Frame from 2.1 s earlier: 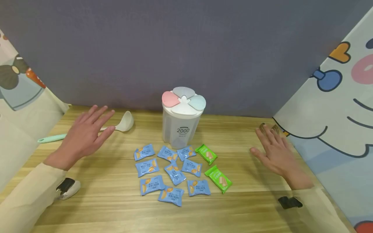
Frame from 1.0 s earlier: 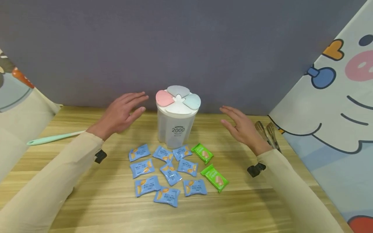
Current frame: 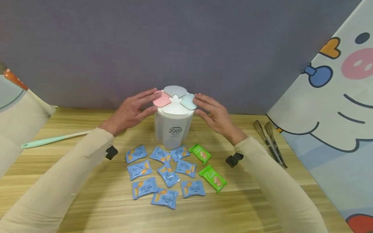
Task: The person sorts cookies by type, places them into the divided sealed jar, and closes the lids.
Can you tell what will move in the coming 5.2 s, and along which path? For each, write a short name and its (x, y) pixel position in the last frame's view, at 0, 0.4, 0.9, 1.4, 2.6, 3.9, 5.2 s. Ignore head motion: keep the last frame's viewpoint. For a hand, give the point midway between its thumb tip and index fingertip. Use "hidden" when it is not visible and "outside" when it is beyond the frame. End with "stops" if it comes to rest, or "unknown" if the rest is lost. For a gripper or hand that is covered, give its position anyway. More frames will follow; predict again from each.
right hand: (196, 106) (196, 108) (192, 112) (190, 112) (190, 106) (191, 97) (192, 98)

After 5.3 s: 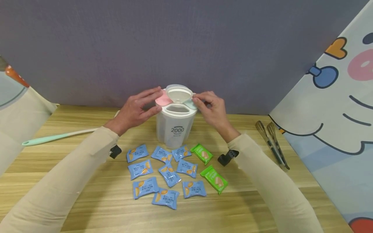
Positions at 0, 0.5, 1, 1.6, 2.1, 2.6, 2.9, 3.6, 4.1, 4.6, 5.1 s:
green cookie packet: (202, 153) (202, 153) (202, 153) (202, 153) (202, 154) (202, 153) (201, 152) (203, 148) (204, 137) (206, 129) (203, 115)
right hand: (195, 99) (205, 109) (208, 130) (203, 141) (200, 144) (200, 142) (202, 142) (206, 137) (212, 128) (217, 119) (216, 105)

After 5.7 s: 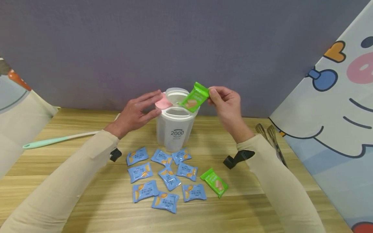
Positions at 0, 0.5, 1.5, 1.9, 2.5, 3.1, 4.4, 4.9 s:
green cookie packet: (195, 98) (185, 100) (182, 109) (181, 111) (175, 143) stops
right hand: (211, 90) (200, 93) (194, 103) (193, 105) (193, 105) (204, 118) (212, 169) (211, 172)

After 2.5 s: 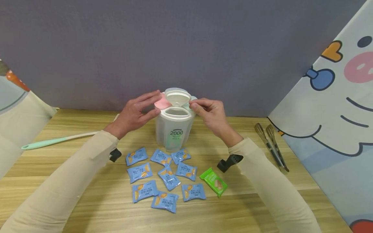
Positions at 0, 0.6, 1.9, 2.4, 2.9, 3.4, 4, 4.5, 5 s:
green cookie packet: (214, 182) (214, 182) (214, 182) (214, 182) (215, 183) (217, 180) (216, 171) (218, 153) (219, 135)
right hand: (192, 105) (203, 118) (211, 168) (210, 172) (212, 171) (216, 169) (221, 159) (226, 142) (230, 126)

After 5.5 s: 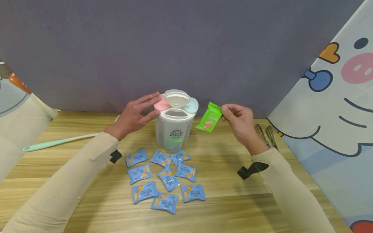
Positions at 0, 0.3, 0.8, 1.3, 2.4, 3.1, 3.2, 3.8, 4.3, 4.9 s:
green cookie packet: (210, 118) (202, 110) (190, 99) (182, 103) (177, 117) (176, 117) (176, 117) (173, 134) stops
right hand: (223, 109) (217, 100) (206, 90) (196, 93) (188, 111) (187, 112) (187, 112) (190, 109) (192, 99) (191, 104)

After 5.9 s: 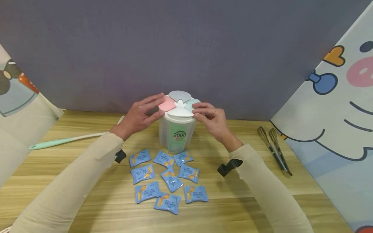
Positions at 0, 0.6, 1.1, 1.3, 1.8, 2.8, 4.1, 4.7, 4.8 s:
right hand: (196, 114) (196, 113) (191, 113) (189, 113) (188, 114) (190, 114) (200, 106) (199, 111) (199, 111)

